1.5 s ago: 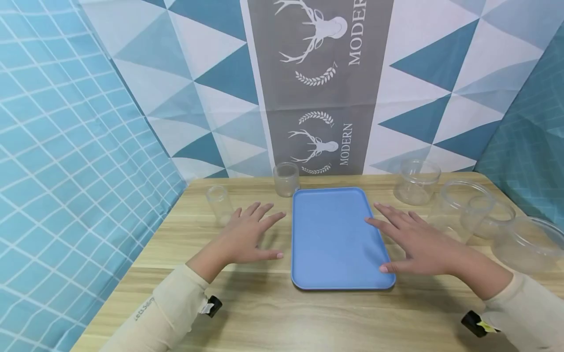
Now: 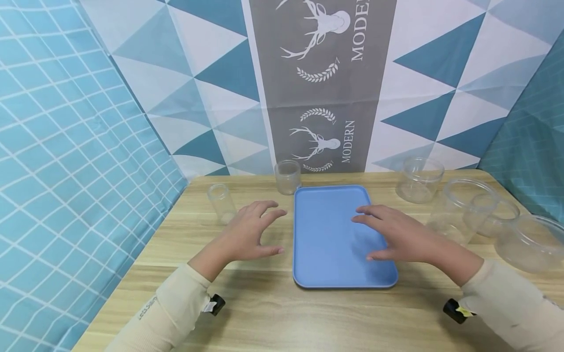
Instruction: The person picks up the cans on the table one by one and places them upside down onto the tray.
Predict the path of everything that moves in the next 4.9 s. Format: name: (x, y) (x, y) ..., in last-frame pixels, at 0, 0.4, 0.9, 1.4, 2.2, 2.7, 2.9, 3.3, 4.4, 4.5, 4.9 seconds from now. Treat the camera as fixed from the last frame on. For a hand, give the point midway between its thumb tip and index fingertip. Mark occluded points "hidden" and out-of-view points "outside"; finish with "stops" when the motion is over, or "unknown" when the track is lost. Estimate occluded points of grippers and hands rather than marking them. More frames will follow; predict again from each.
left hand: (279, 232) (278, 229) (276, 224) (268, 215) (253, 209) (244, 205) (240, 203) (235, 200) (224, 194) stops
right hand: (358, 242) (353, 239) (349, 233) (346, 229) (341, 225) (339, 224) (338, 223) (336, 223) (324, 221) (323, 222) (318, 223)

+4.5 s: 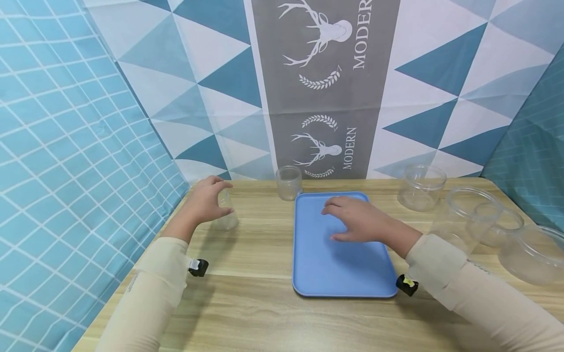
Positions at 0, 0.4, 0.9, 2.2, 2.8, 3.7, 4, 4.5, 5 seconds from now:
slim clear plastic can: (224, 208) (225, 208) (226, 209) (258, 207) (277, 203) (298, 200) (304, 199) (313, 199) (315, 197)
left hand: (225, 198) (224, 200) (223, 201) (253, 193) (271, 190) (291, 190) (297, 188) (305, 189) (305, 188)
right hand: (323, 228) (319, 229) (313, 230) (311, 218) (312, 212) (322, 198) (325, 197) (330, 196) (330, 195)

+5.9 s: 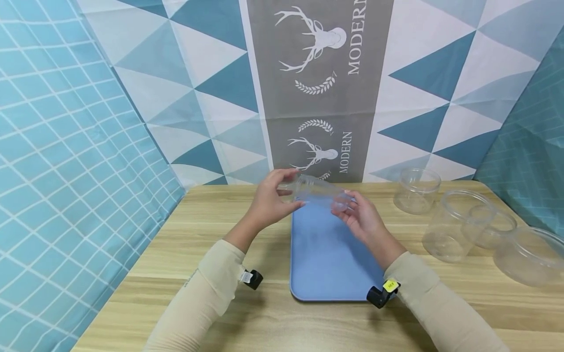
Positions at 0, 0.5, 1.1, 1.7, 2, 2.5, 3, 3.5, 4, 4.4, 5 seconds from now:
slim clear plastic can: (321, 194) (332, 189) (343, 188) (347, 189) (350, 190) (353, 192) stops
left hand: (296, 188) (294, 196) (291, 212) (291, 221) (290, 227) stops
right hand: (341, 193) (351, 183) (359, 178) (359, 177) (362, 175) (361, 176) (356, 177) (349, 179) stops

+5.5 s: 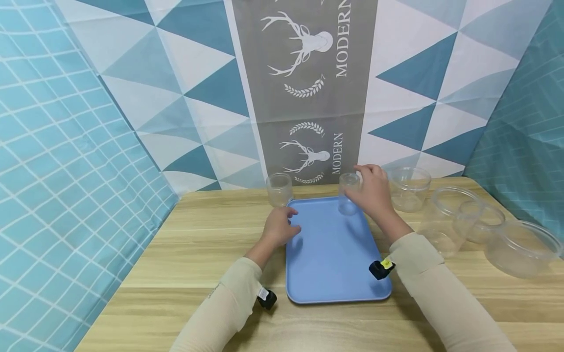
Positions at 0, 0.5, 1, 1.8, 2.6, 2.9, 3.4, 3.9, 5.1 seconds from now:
large tall clear plastic can: (448, 223) (448, 223) (448, 223) (448, 223) (448, 223) (448, 223) (448, 223) (446, 222) (436, 222)
left hand: (293, 222) (307, 223) (322, 225) (346, 230) (353, 235) (353, 235) (352, 235) (356, 237) (369, 233)
right hand: (347, 179) (352, 193) (365, 202) (403, 202) (424, 205) (431, 205) (432, 206) (434, 209) (428, 207)

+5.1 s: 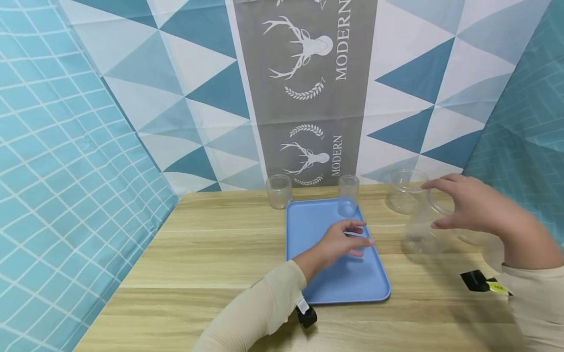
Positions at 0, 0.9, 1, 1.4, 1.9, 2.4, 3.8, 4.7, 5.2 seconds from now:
large tall clear plastic can: (434, 223) (409, 214) (405, 215) (392, 213) (387, 210) (375, 205) (334, 193) (322, 197) (305, 200)
left hand: (368, 234) (363, 219) (361, 217) (353, 207) (353, 209) (342, 204) (302, 191) (284, 193) (277, 189)
right hand: (427, 209) (415, 200) (412, 199) (401, 201) (398, 200) (405, 195) (375, 217) (366, 225) (362, 230)

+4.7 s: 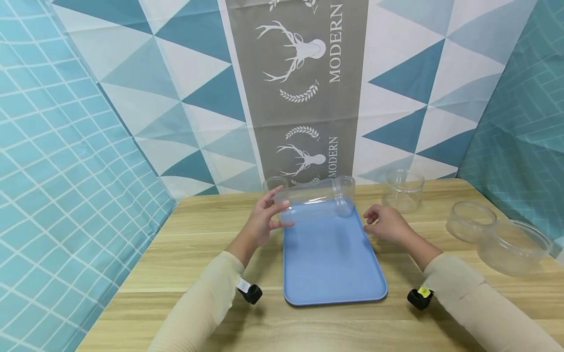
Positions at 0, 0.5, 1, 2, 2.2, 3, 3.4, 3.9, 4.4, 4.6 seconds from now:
large tall clear plastic can: (318, 198) (301, 201) stops
left hand: (280, 194) (273, 191) (276, 189) (294, 184) (298, 182) (304, 181) (305, 181) (306, 180) (309, 179) (312, 180)

